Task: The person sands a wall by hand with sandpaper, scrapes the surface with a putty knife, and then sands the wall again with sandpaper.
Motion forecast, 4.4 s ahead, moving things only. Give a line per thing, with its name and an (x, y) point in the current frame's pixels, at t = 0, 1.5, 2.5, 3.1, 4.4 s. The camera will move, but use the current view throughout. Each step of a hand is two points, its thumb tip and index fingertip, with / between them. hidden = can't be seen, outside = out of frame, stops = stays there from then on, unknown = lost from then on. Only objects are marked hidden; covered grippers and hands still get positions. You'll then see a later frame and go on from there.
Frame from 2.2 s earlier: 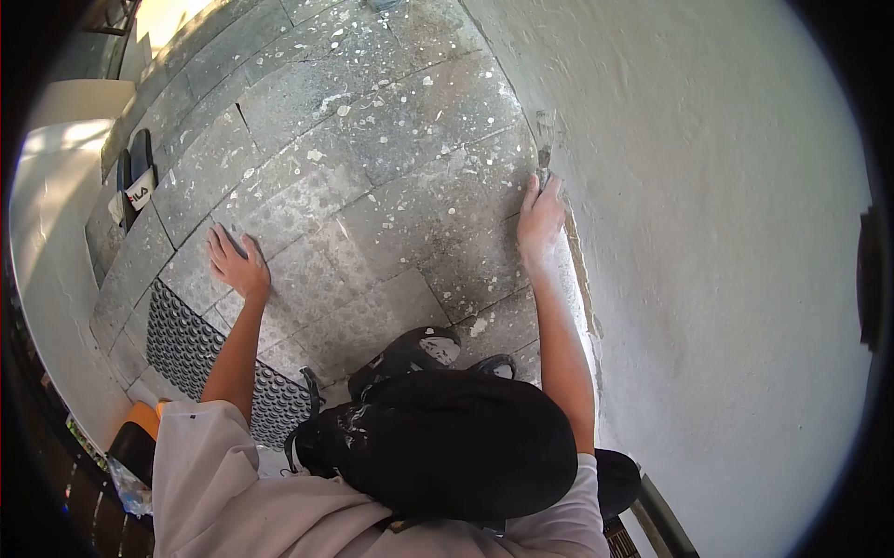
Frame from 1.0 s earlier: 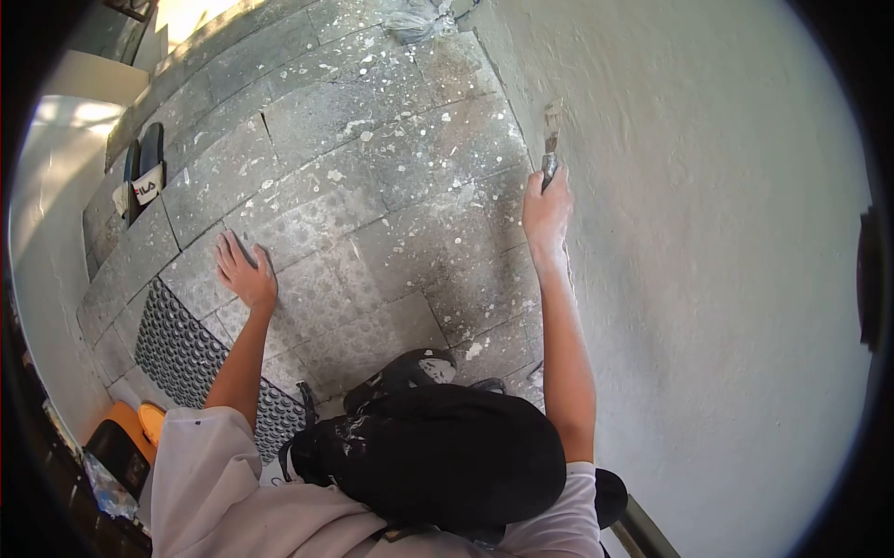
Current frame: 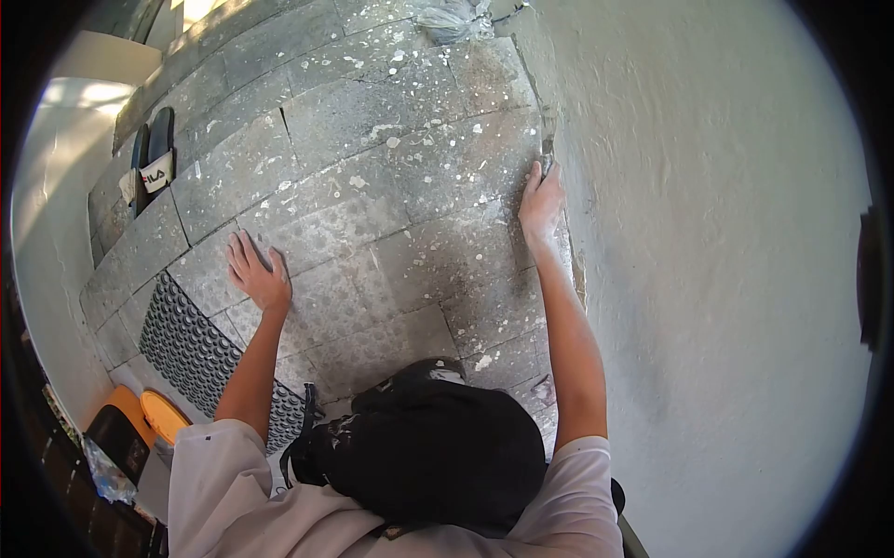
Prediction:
putty knife with black handle: (548, 151) (541, 143) (544, 119) (536, 112) (610, 157)
right hand: (538, 165)/(545, 170) (531, 150)/(542, 155) (535, 133)/(549, 134) (524, 119)/(537, 126) (619, 186)/(633, 173)

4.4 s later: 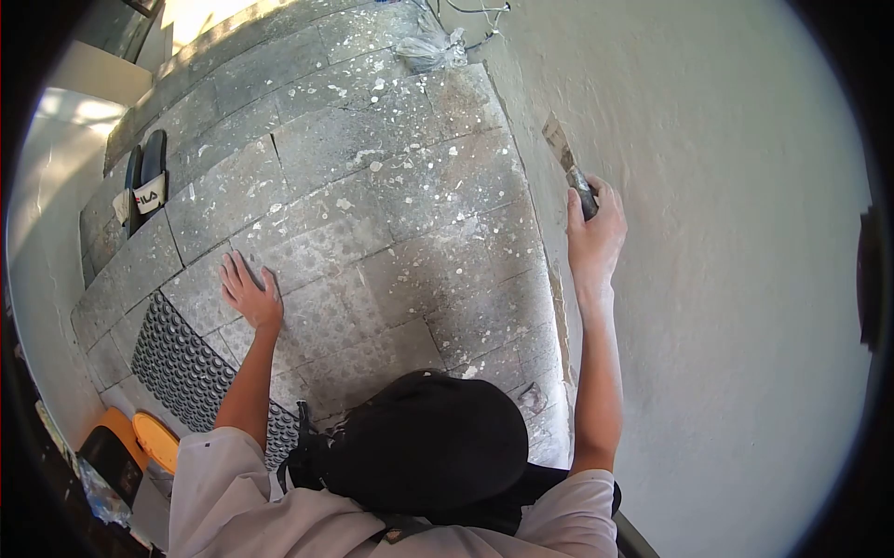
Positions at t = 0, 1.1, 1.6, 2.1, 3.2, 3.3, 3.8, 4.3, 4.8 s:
putty knife with black handle: (571, 167) (669, 217) (822, 422) (825, 427) (804, 335) (814, 371) (798, 389) (608, 378) (585, 367)
right hand: (581, 192)/(594, 180) (677, 244)/(698, 236) unknown

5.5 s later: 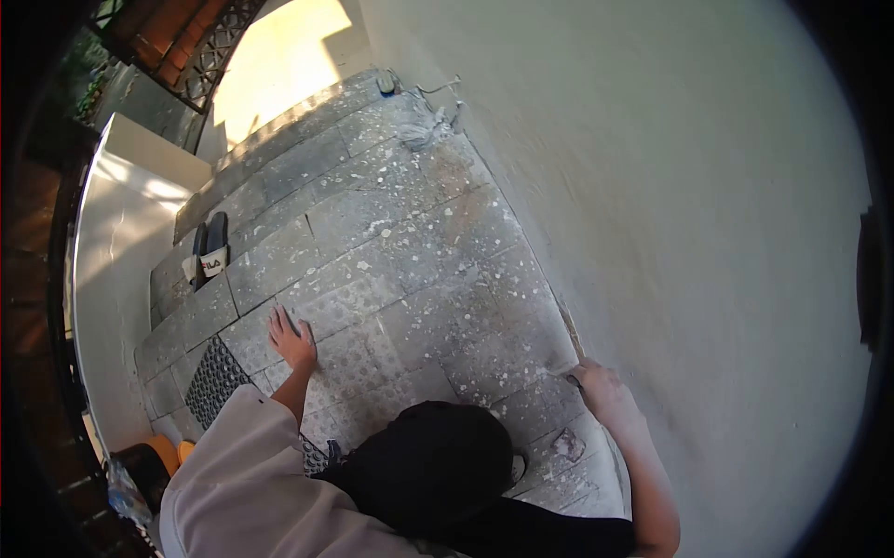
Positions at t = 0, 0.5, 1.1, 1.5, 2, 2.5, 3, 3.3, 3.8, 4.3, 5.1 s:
putty knife with black handle: (571, 372) (578, 387) (624, 444) (635, 435) (642, 444) (635, 449) (623, 444) (619, 444) (613, 438) (608, 450) (604, 436)
right hand: (587, 382)/(575, 377) (582, 405)/(582, 397) (622, 457)/(626, 458) (625, 458)/(632, 451) (628, 470)/(636, 460) (628, 471)/(636, 471) (617, 462)/(625, 460) (613, 462)/(621, 457) (607, 455)/(616, 451) (603, 462)/(611, 459) (597, 448)/(605, 446)

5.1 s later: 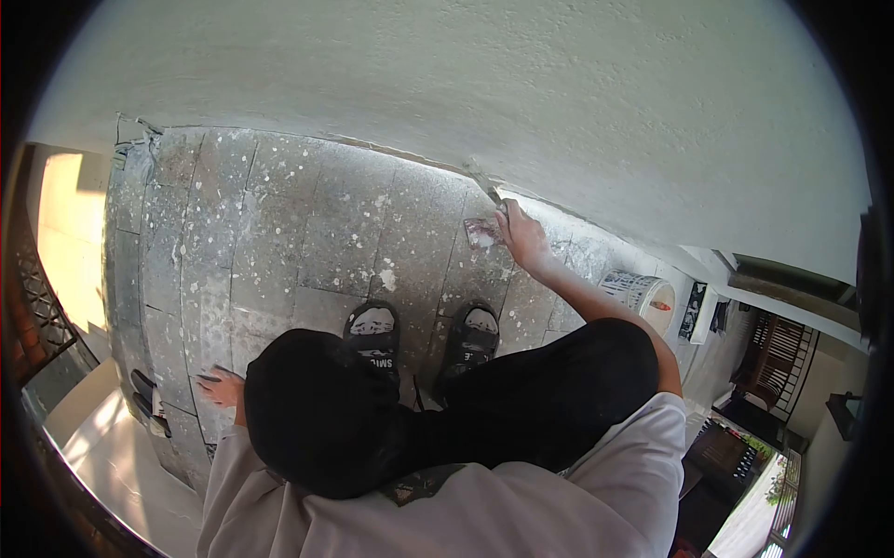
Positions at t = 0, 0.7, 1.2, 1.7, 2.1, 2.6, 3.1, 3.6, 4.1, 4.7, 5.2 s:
putty knife with black handle: (493, 195) (485, 182) (512, 207) (500, 199) (518, 212) (500, 188) (493, 189) (514, 203) (499, 188) (508, 204) (513, 219)
right hand: (496, 212)/(508, 203) (497, 204)/(508, 195) (518, 225)/(528, 217) (502, 216)/(513, 209) (522, 232)/(533, 223) (505, 204)/(516, 199) (497, 208)/(511, 205) (515, 220)/(526, 219) (505, 207)/(518, 204) (509, 223)/(523, 223) (516, 241)/(528, 240)

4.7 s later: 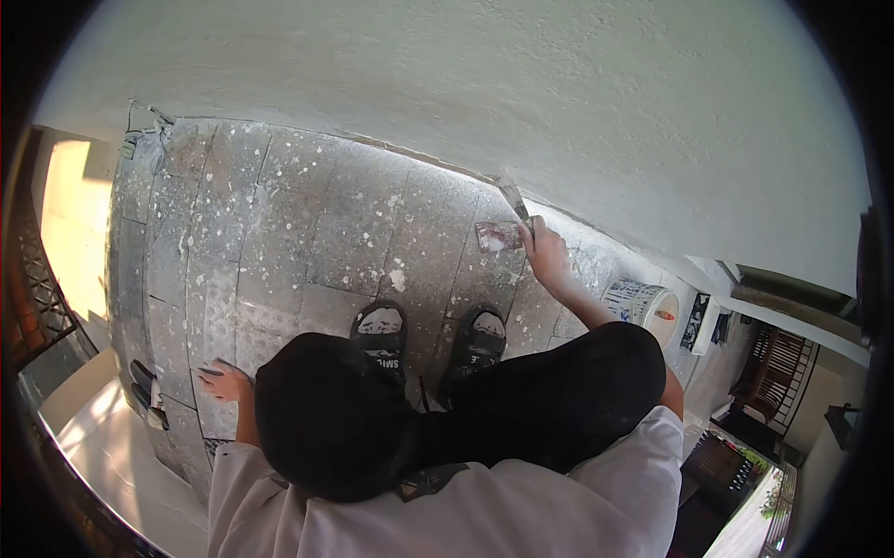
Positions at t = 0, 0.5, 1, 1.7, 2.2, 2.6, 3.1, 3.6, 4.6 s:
putty knife with black handle: (521, 209) (525, 224) (520, 209) (516, 206) (510, 195) (487, 187) (529, 232) (480, 203) (567, 219)
left hand: (211, 361)/(195, 371) (211, 361)/(194, 370) (212, 362)/(197, 371) (210, 362)/(196, 371) (211, 362)/(196, 372) (211, 362)/(196, 371) (212, 361)/(196, 367) (211, 363)/(197, 372) (262, 255)/(252, 238)
right hand: (522, 227)/(535, 228) (527, 246)/(539, 245) (519, 228)/(532, 228) (519, 225)/(531, 227) (510, 212)/(526, 213) (492, 203)/(509, 203) (528, 249)/(540, 250) (486, 223)/(502, 221) (579, 244)/(577, 237)

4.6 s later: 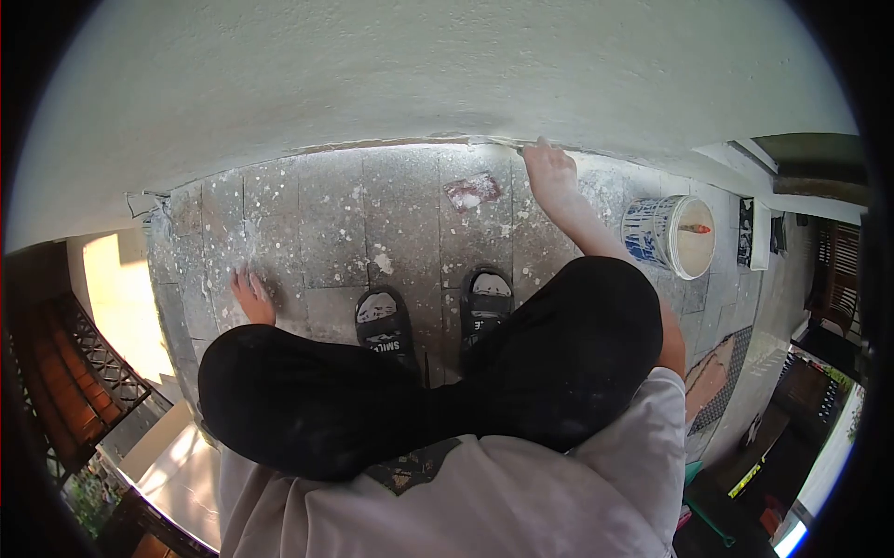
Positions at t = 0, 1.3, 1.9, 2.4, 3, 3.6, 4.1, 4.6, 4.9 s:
putty knife with black handle: (517, 146) (528, 140) (534, 142) (518, 141) (521, 141) (557, 157) (611, 180) (593, 175) (601, 173)
left hand: (255, 276)/(245, 265) (428, 189)/(427, 168) (394, 214)/(387, 200) (391, 218)/(385, 205) (394, 223)/(390, 209) (398, 216)/(393, 203) (385, 219)/(382, 204) (384, 219)/(383, 203) (378, 222)/(375, 207)
right hand: (540, 168)/(537, 163) (546, 158)/(543, 156) (552, 156)/(547, 155) (540, 152)/(539, 150) (540, 154)/(537, 148) (571, 167)/(577, 161) (616, 199)/(625, 187) (601, 190)/(606, 177) (608, 184)/(612, 171)

